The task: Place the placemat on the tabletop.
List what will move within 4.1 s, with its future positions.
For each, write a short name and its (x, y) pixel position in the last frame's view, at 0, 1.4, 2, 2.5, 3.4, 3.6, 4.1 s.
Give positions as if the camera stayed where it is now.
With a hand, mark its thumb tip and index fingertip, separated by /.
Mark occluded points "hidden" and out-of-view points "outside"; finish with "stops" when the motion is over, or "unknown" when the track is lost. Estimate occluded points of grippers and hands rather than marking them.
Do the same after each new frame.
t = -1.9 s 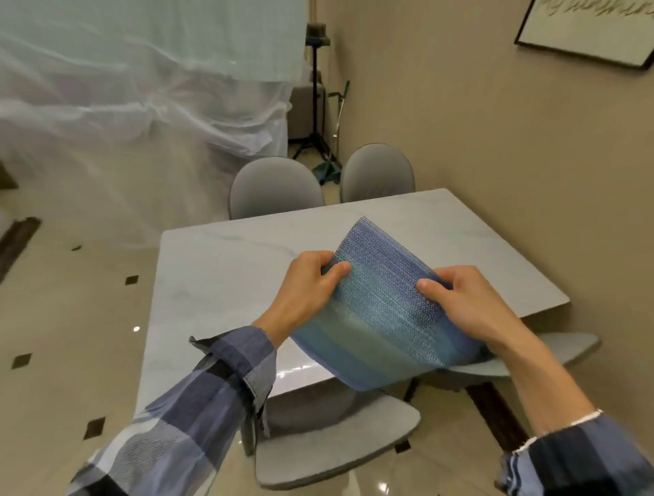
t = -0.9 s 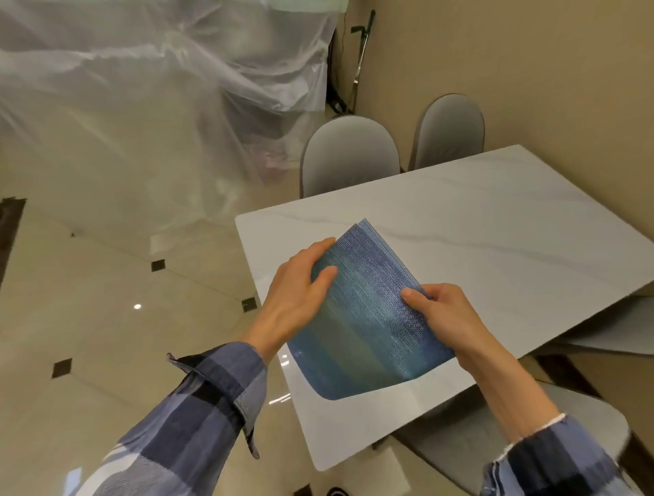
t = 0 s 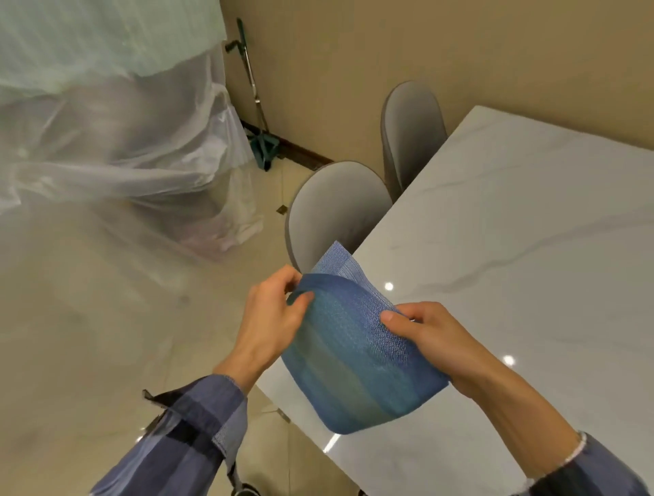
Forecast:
blue striped woven placemat: (356, 348) (315, 164) (391, 155) (447, 165) (478, 191) (471, 207) (488, 209)
left hand: (306, 295)/(301, 298) (299, 51)/(293, 51) (381, 30)/(371, 27) (456, 29)/(450, 27) (541, 77)/(537, 77) (507, 118)/(532, 112) (448, 153)/(473, 157)
right hand: (382, 314)/(395, 341) (279, 76)/(286, 57) (379, 69)/(356, 88) (453, 103)/(454, 110) (501, 167)/(486, 180) (481, 184)/(473, 209) (441, 169)/(464, 180)

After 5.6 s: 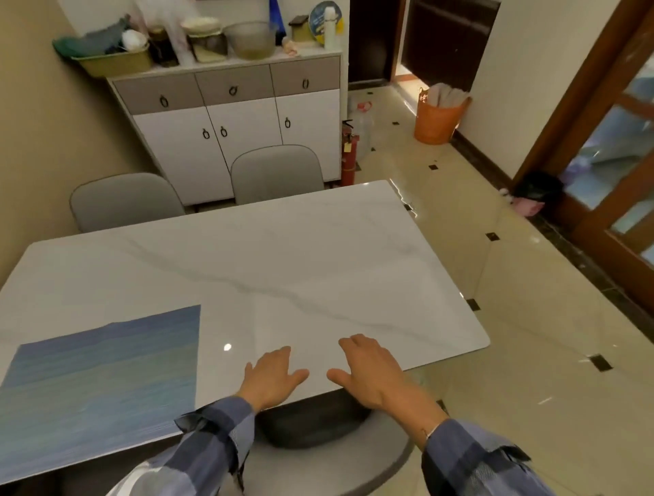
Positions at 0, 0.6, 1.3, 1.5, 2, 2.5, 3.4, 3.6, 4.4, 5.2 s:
blue striped woven placemat: (100, 39) (100, 39) (100, 39) (100, 39) (100, 39) (100, 39) (100, 39) (100, 39) (96, 31) (87, 19)
left hand: (307, 365)/(290, 344) (445, 288)/(422, 274) (452, 185)/(434, 193) (439, 164)/(420, 174) (371, 105)/(358, 115) (308, 80)/(298, 91) (183, 58)/(183, 66) (161, 56)/(155, 66) (108, 43)/(106, 48) (90, 8)/(93, 22)
right hand: (328, 367)/(340, 338) (474, 282)/(476, 273) (464, 172)/(459, 176) (451, 146)/(443, 148) (379, 97)/(372, 100) (312, 76)/(312, 78) (178, 46)/(180, 50) (146, 39)/(148, 42) (105, 30)/(104, 31) (92, 13)/(85, 12)

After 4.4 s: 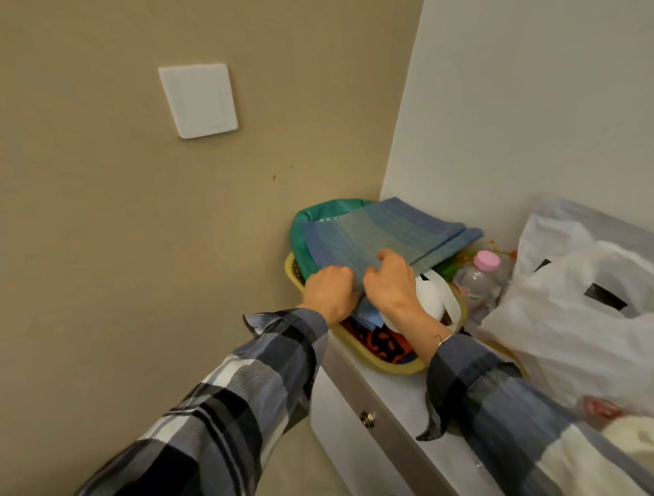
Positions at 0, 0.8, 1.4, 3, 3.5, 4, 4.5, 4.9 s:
blue striped woven placemat: (378, 235) (354, 236) (237, 454) hidden hidden hidden hidden hidden
left hand: (357, 288)/(345, 290) (338, 266)/(322, 287) outside unknown
right hand: (374, 269)/(377, 261) (362, 247)/(348, 237) (272, 482)/(255, 473) unknown

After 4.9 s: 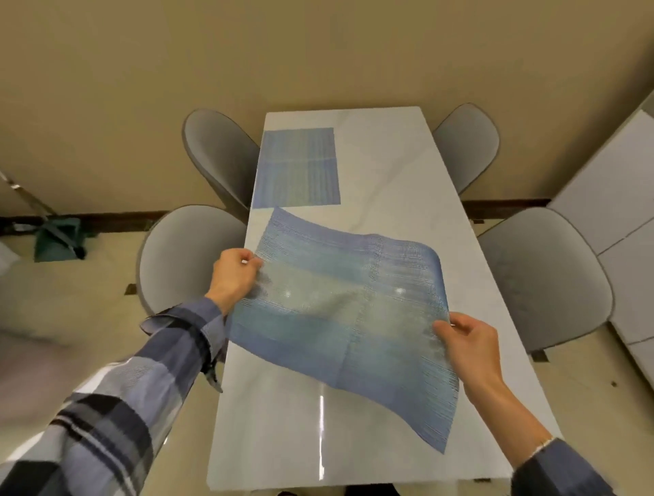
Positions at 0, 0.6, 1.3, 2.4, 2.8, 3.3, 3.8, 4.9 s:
blue striped woven placemat: (353, 312) (291, 280) (251, 277) (281, 278) (279, 278) (283, 273) stops
left hand: (256, 259)/(258, 270) (244, 216)/(243, 223) (257, 192)/(255, 197) (293, 218)/(293, 222) (281, 291)/(308, 272) (273, 293)/(299, 280) (261, 300)/(298, 280) (478, 482)/(483, 436)
right hand: (435, 326)/(428, 323) (352, 333)/(355, 330) (284, 348)/(304, 358) (294, 374)/(297, 372) (290, 366)/(292, 364) (282, 336)/(313, 339) (267, 323)/(307, 327) (500, 488)/outside

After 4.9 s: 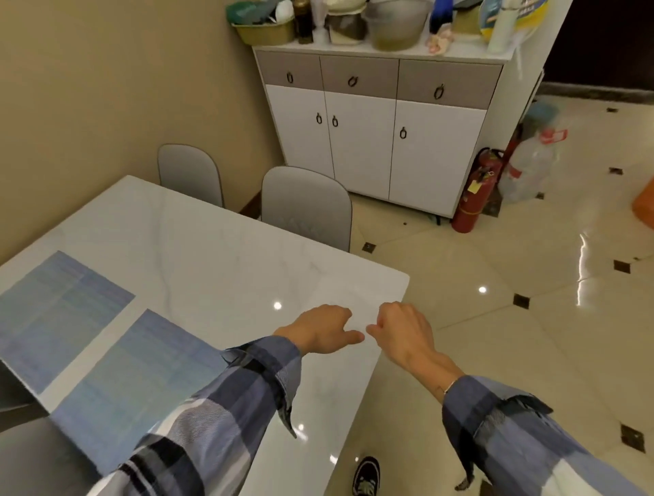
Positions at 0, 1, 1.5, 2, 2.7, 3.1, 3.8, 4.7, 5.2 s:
blue striped woven placemat: (261, 10) (261, 10) (261, 10) (261, 10) (261, 10) (267, 5) outside (210, 67) (196, 90)
left hand: (364, 332)/(350, 310) (408, 123)/(391, 132) (357, 87)/(344, 96) (303, 54)/(297, 63) (264, 11)/(259, 15) (256, 15)/(257, 15) outside (194, 62)/(205, 64) (174, 60)/(180, 70)
right hand: (374, 320)/(384, 328) (420, 116)/(420, 118) (368, 84)/(372, 87) (310, 45)/(314, 48) (268, 2)/(271, 2) (271, 7)/(271, 6) outside (197, 25)/(207, 25) (186, 62)/(195, 67)

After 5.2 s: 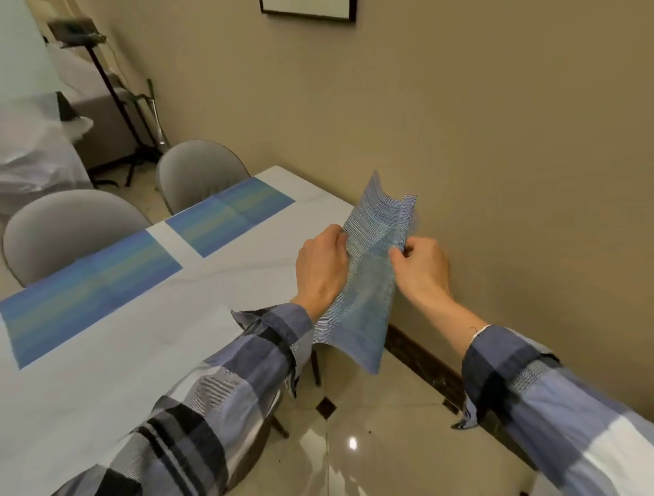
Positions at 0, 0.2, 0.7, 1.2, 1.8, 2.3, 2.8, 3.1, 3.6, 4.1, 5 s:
blue striped woven placemat: (368, 274) (335, 257) (242, 216) (128, 219) (121, 312) (104, 362) (88, 383) (98, 393) (121, 389) (130, 386) (140, 379)
left hand: (343, 229)/(347, 242) (314, 215)/(315, 225) (241, 148)/(226, 166) (98, 120)/(101, 142) (4, 267)/(13, 283) outside outside outside (3, 485)/(6, 482) (20, 476)/(19, 478) (160, 422)/(149, 389)
right hand: (394, 248)/(394, 265) (362, 254)/(359, 261) (301, 252)/(318, 260) (194, 276)/(187, 306) (189, 288)/(192, 281) (167, 308)/(177, 313) (149, 320)/(163, 326) (163, 325)/(171, 334) (198, 333)/(195, 336) (215, 336)/(215, 339) (223, 334)/(230, 337)

